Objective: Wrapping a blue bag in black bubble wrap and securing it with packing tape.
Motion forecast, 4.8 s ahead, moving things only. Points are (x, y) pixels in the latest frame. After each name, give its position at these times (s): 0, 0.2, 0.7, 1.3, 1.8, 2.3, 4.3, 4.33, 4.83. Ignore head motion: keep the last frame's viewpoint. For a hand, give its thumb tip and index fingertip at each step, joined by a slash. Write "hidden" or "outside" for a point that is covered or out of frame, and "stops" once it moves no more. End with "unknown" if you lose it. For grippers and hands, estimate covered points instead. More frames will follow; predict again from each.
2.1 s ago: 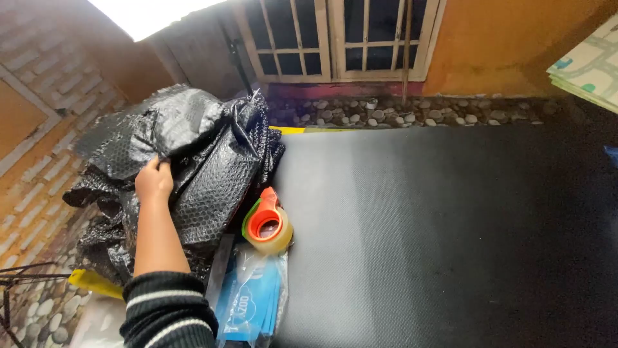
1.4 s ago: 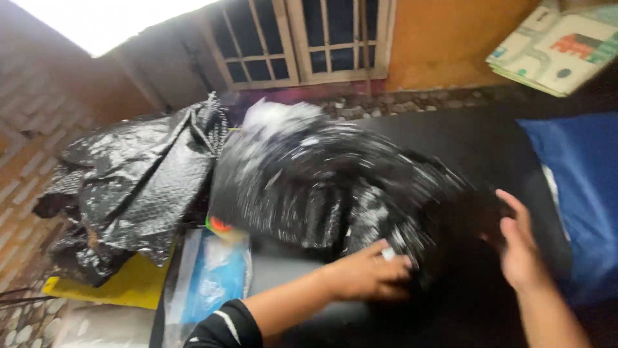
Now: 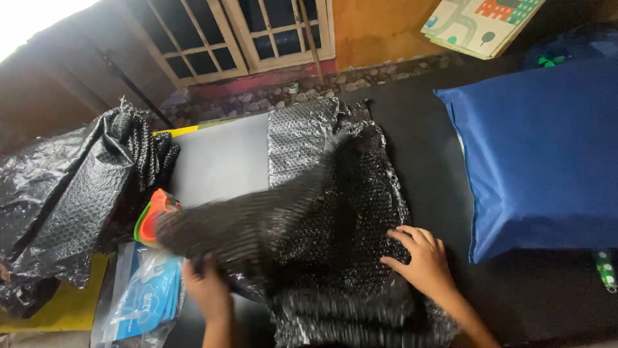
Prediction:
black bubble wrap sheet: (314, 227) (291, 219) (293, 231) (306, 221) (333, 227) (333, 235) (217, 219) (217, 218) (245, 210)
left hand: (213, 258)/(209, 254) (190, 299)/(171, 305) (198, 302)/(150, 318) (254, 290)/(228, 249) (249, 285)/(223, 253) (270, 312)/(272, 287) (138, 273)/(120, 218) (138, 273)/(120, 218) (240, 310)/(241, 272)
right hand: (383, 260)/(391, 231) (382, 259)/(385, 238) (387, 253)/(395, 227) (435, 194)/(433, 187) (536, 171)/(556, 151) (427, 299)/(420, 242) (439, 171)/(456, 155) (435, 175)/(455, 157) (456, 201)/(504, 175)

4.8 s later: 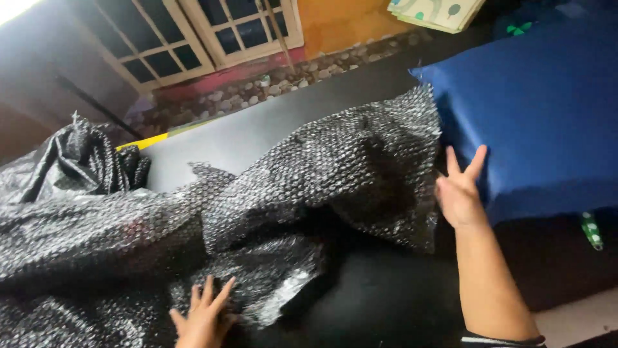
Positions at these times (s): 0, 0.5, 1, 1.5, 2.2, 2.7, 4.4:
black bubble wrap sheet: (227, 217) (230, 235) (251, 188) (282, 243) (279, 234) (281, 223) (60, 274)
blue fabric bag: (541, 121) (541, 121) (541, 121) (541, 121) (541, 121) (534, 118) (349, 167)
left hand: (237, 320)/(233, 280) (200, 306)/(214, 295) (133, 328)/(136, 302) unknown
right hand: (440, 179)/(484, 147) (384, 277)/(390, 253) outside (490, 261)/(471, 248) (386, 213)/(383, 178) (496, 173)/(513, 186) unknown

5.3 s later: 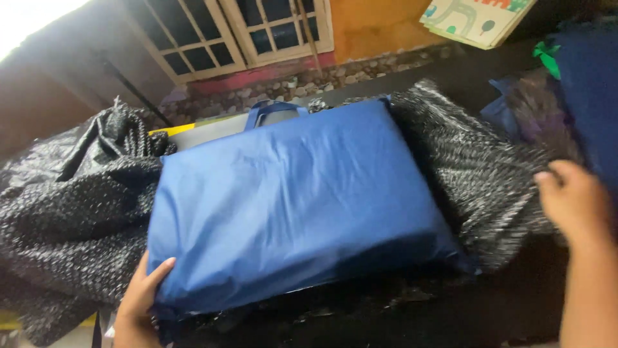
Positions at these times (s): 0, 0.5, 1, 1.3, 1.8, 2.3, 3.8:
black bubble wrap sheet: (473, 179) (307, 217) (228, 235) (225, 240) (222, 264) (256, 245) (238, 252)
blue fabric bag: (295, 203) (436, 188) (408, 191) stops
left hand: (173, 260)/(167, 244) (318, 260)/(304, 221) (196, 304)/(160, 312) (141, 331)/(138, 319) (82, 344)/outside (227, 201)/(230, 195) (210, 196)/(197, 188)

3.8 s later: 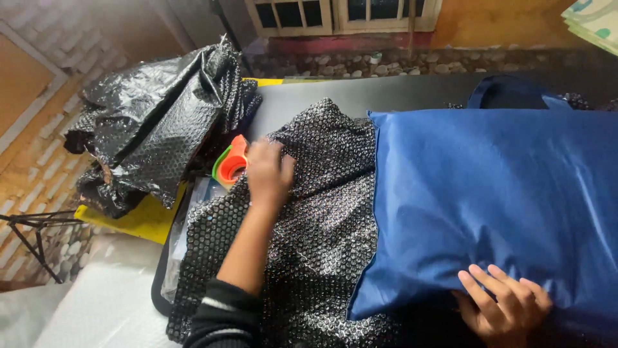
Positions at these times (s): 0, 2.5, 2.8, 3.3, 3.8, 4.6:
black bubble wrap sheet: (304, 222) (242, 233) (237, 241) (338, 218) (339, 231) (348, 204)
left hand: (291, 159)/(281, 148) (200, 279)/(171, 277) (161, 271)/(168, 267) (393, 299)/(397, 292) (276, 292)/(298, 297) (346, 109)/(336, 101)

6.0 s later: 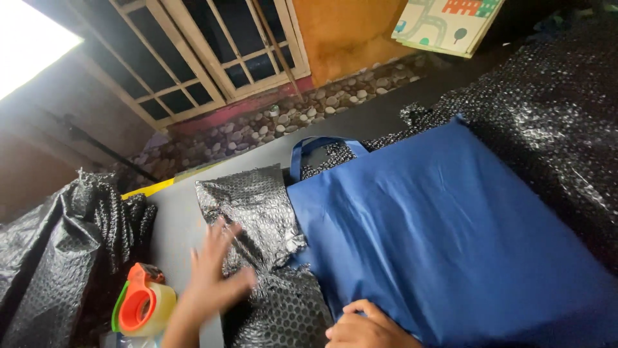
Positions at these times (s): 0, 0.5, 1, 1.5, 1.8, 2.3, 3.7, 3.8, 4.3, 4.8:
black bubble wrap sheet: (266, 242) (611, 173) outside (614, 197) (421, 280) (430, 282) (419, 281) (418, 281) (402, 245) (405, 257)
left hand: (255, 276)/(239, 226) (289, 346)/(266, 280) (302, 335)/(271, 276) (313, 331)/(271, 271) (312, 337)/(272, 275) (305, 329)/(278, 278) (325, 312)/(297, 238) (328, 311)/(301, 230) (310, 280)/(304, 231) (276, 249)/(259, 209)
right hand: (341, 347)/outside outside/(492, 343) outside outside outside outside (350, 212)/(345, 212) (359, 184)/(357, 196) (316, 269)/(299, 254) (297, 309)/(300, 244)

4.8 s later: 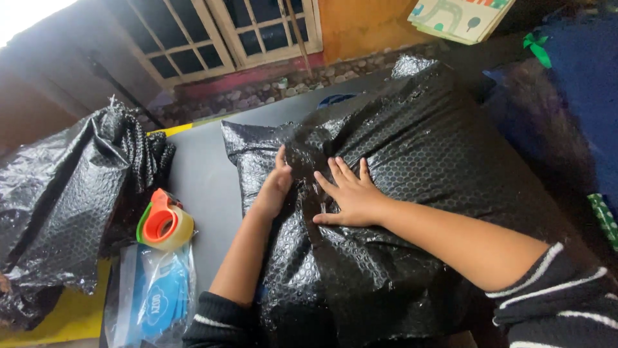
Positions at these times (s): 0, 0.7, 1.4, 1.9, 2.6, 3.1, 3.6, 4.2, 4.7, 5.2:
black bubble wrap sheet: (406, 193) (379, 203) (386, 204) (390, 203) (410, 185) (425, 189) stops
orange tape dispenser with packing tape: (165, 223) (165, 223) (165, 223) (167, 214) (319, 189) (338, 205) (340, 204) (344, 194) (349, 195) (364, 203)
left hand: (297, 174)/(282, 144) (311, 183)/(314, 163) (195, 212)/(139, 192) (193, 217)/(139, 211) (281, 196)/(313, 174) (348, 239)/(321, 201) (353, 236)/(326, 211) (354, 229)/(345, 210) (355, 230)/(348, 225) (370, 244)/(353, 234)
right hand: (313, 221)/(316, 175) (327, 204)/(323, 178) (329, 217)/(316, 186) (330, 216)/(317, 185) (324, 201)/(308, 182) (352, 146)/(329, 132) (335, 175)/(325, 141) (337, 152)/(351, 148) (353, 160)/(366, 156) (377, 179)/(396, 182)

